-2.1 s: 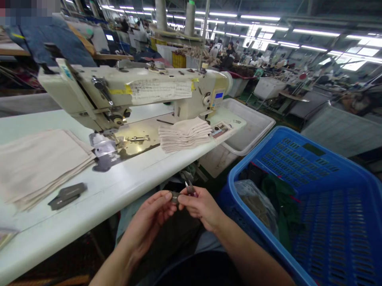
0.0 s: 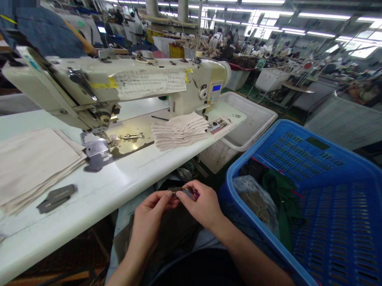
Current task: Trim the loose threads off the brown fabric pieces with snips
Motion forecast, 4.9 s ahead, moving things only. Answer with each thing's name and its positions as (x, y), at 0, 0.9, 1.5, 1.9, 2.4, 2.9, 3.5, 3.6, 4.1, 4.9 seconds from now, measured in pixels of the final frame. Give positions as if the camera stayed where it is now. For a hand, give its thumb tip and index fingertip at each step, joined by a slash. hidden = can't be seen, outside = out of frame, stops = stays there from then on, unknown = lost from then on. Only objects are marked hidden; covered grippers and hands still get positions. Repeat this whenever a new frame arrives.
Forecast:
thread snips: (190, 193) (206, 174) (198, 181) (194, 186) (201, 183) (194, 182) (194, 187) (204, 180) (202, 182) (198, 188)
small brown fabric label: (174, 192) (184, 183) (181, 182) (184, 184) (184, 189) (187, 188) (187, 189) (186, 190) (188, 190) (184, 191)
left hand: (175, 192)/(173, 196) (187, 185)/(185, 183) (183, 182)/(181, 180) (188, 185)/(186, 182) (188, 189)/(184, 188) (189, 187)/(187, 189) (189, 191)/(188, 192) (188, 189)/(186, 191) (189, 189)/(187, 190) (187, 192)/(182, 192)
right hand: (179, 194)/(182, 191) (198, 173)/(201, 181) (204, 169)/(205, 173) (190, 183)/(188, 184) (193, 178)/(194, 184) (197, 178)/(194, 182) (194, 185)/(191, 186) (199, 180)/(197, 184) (197, 182)/(195, 186) (189, 189)/(190, 194)

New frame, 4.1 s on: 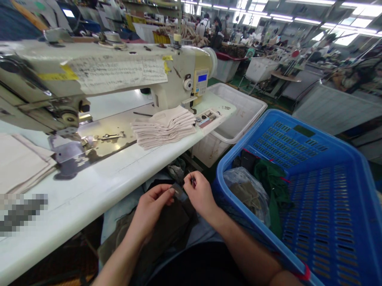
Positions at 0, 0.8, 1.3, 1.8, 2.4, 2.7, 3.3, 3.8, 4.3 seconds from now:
thread snips: (192, 180) (187, 187) (182, 191) (193, 177) (190, 183) (189, 189) (194, 178) (190, 183) (185, 192)
small brown fabric label: (177, 190) (172, 192) (169, 189) (171, 192) (173, 194) (167, 187) (168, 190) (172, 187) (155, 190)
left hand: (177, 189)/(176, 190) (175, 193)/(169, 192) (172, 190)/(167, 192) (172, 191)/(169, 192) (174, 191)/(171, 195) (170, 189)/(165, 191) (171, 190)/(165, 195) (170, 191)/(170, 192) (145, 195)/(146, 196)
right hand: (187, 181)/(184, 185) (177, 189)/(178, 194) (176, 190)/(174, 192) (188, 178)/(190, 186) (185, 180)/(183, 184) (180, 185)/(180, 189) (187, 176)/(187, 183) (176, 185)/(177, 191) (171, 190)/(172, 201)

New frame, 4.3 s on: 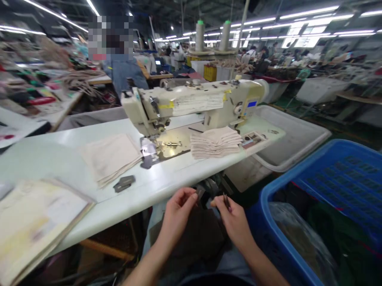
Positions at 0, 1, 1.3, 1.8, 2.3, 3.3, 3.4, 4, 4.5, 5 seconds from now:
thread snips: (227, 203) (223, 205) (228, 197) (242, 193) (237, 200) (224, 202) (226, 201) (225, 199) (219, 197) (217, 199)
small brown fabric label: (199, 193) (134, 178) stops
brown fabric piece with sewn label: (202, 226) (204, 221) (207, 216) (216, 207) (198, 199) (208, 197) (213, 195) (212, 201) (206, 206) (204, 210)
left hand: (196, 194)/(195, 195) (200, 225)/(200, 205) (198, 230)/(201, 196) (207, 206)/(214, 190) (202, 195)/(202, 189) (212, 211)/(205, 219) (213, 210)/(208, 221) (209, 211)/(205, 220) (201, 208)/(198, 220) (203, 209)/(199, 218)
right hand: (215, 197)/(212, 208) (213, 205)/(216, 209) (217, 198)/(221, 200) (232, 190)/(231, 195) (224, 200)/(221, 199) (211, 203)/(213, 209) (211, 204)/(214, 209) (210, 202)/(212, 204) (205, 203)/(207, 200) (202, 204)/(208, 205)

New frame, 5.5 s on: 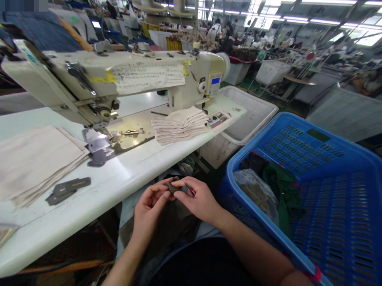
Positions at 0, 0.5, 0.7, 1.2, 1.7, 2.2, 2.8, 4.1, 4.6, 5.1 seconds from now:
thread snips: (187, 190) (188, 185) (188, 183) (186, 185) (184, 189) (186, 187) (181, 191) (170, 195) (171, 200) (175, 195)
brown fabric piece with sewn label: (178, 199) (183, 209) (182, 212) (172, 213) (166, 214) (166, 213) (165, 214) (166, 219) (166, 223) (173, 218)
left hand: (171, 192)/(168, 191) (177, 196)/(173, 197) (176, 195)/(173, 198) (171, 190)/(168, 196) (167, 191)/(168, 195) (166, 191)/(166, 197) (167, 195)/(165, 195) (168, 200)/(168, 202) (169, 204)/(167, 206) (167, 206)/(166, 206)
right hand: (176, 194)/(171, 188) (177, 194)/(169, 184) (175, 193)/(170, 183) (173, 191)/(171, 186) (172, 195)/(172, 194) (172, 194)/(173, 193) (168, 195)/(168, 195) (174, 196)/(171, 201) (172, 198)/(175, 203) (170, 199)/(176, 206)

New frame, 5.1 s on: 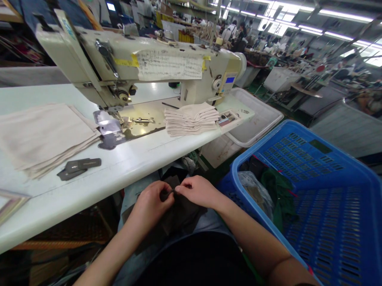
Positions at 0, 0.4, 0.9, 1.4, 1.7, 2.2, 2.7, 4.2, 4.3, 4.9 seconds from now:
thread snips: (180, 186) (184, 183) (189, 179) (186, 182) (185, 183) (184, 180) (185, 176) hidden hidden hidden
brown fabric piece with sewn label: (177, 207) (178, 207) (177, 202) (176, 201) (178, 202) (176, 205) (174, 206) (182, 184) (182, 182) (187, 176)
left hand: (172, 195)/(171, 195) (173, 196)/(172, 198) (173, 187)/(167, 186) (171, 188)/(169, 194) (173, 191)/(170, 196) (172, 189)/(170, 195) (170, 187)/(167, 193) (179, 179)/(179, 184) (179, 177)/(180, 182) (188, 177)/(188, 184)
right hand: (175, 189)/(179, 196) (174, 189)/(181, 198) (172, 185)/(176, 189) (170, 190)/(175, 187) (173, 193)/(175, 190) (175, 193)/(178, 190) (176, 190)/(179, 185) (186, 180)/(187, 181) (186, 178)/(187, 180) (189, 175)/(194, 179)

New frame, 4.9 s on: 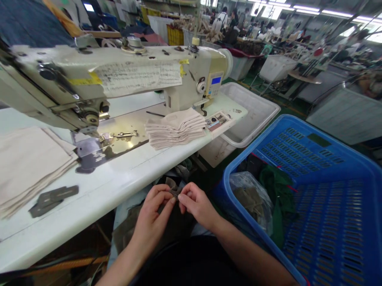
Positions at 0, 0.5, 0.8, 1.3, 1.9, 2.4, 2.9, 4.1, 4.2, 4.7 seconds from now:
thread snips: hidden (192, 195) (192, 186) (189, 185) hidden hidden hidden (191, 181) (193, 176) (177, 192)
brown fabric piece with sewn label: (174, 195) (178, 195) (179, 196) (178, 198) (176, 187) (176, 187) (175, 186) (178, 185) (176, 186) (176, 183)
left hand: (174, 198)/(175, 205) (177, 201)/(178, 207) (172, 196)/(170, 205) (176, 192)/(170, 204) (174, 193)/(173, 201) (175, 195)/(175, 204) (175, 195)/(175, 205) (174, 191)/(173, 198) (173, 190)/(171, 198) (172, 193)/(173, 200)
right hand: (176, 196)/(182, 198) (179, 196)/(182, 198) (182, 189)/(184, 195) (177, 190)/(180, 192) (178, 191)/(178, 197) (177, 193)/(180, 197) (174, 193)/(181, 196) (180, 180)/(184, 183) (189, 179)/(188, 179) (179, 190)/(175, 190)

